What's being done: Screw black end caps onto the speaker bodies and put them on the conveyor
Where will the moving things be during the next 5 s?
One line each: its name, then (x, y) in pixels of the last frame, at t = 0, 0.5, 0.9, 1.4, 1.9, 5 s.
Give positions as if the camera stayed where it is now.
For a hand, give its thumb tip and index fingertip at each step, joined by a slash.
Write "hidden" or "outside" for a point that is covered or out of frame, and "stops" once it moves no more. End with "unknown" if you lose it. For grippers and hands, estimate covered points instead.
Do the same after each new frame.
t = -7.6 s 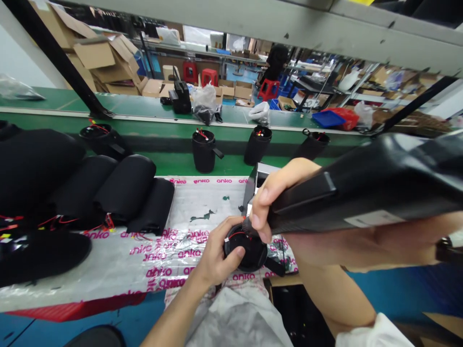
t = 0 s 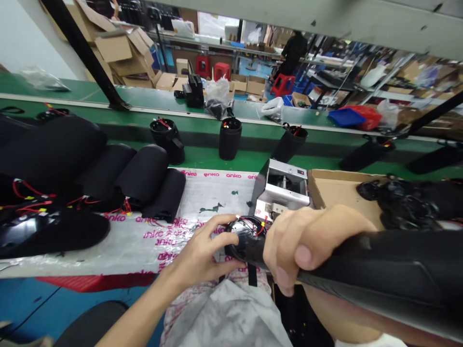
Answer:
black electric screwdriver: (369, 265) (347, 255) (347, 226) (347, 209) (350, 208) (422, 192)
black cylindrical speaker with strap: (245, 239) (224, 234) (218, 251) (193, 145) (186, 141) (166, 129)
black cylindrical speaker with strap: (229, 138) (229, 138) (229, 138) (229, 138) (229, 138) (254, 249)
left hand: (240, 257)/(237, 245) (242, 260)/(238, 245) (239, 259)/(238, 242) (202, 150)/(190, 141) (207, 134)/(193, 110) (240, 225)/(255, 224)
right hand: (341, 268)/(291, 268) (275, 262)/(246, 290) unknown

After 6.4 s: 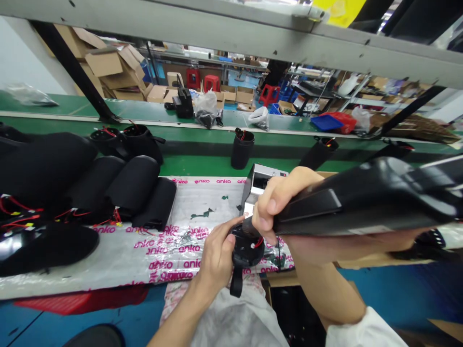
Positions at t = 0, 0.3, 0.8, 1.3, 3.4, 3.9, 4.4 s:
black electric screwdriver: (351, 200) (323, 196) (306, 197) (293, 189) hidden (299, 205) (292, 230)
black cylindrical speaker with strap: (247, 246) (247, 246) (244, 249) (244, 250) (230, 236) stops
left hand: (230, 232)/(244, 221) (231, 232)/(244, 222) (254, 265)/(231, 225) (252, 265)/(229, 227) (242, 253)/(214, 218) stops
right hand: (451, 192)/(274, 216) (415, 191)/(260, 223) (372, 182)/(244, 217) (344, 188)/(243, 221) unknown

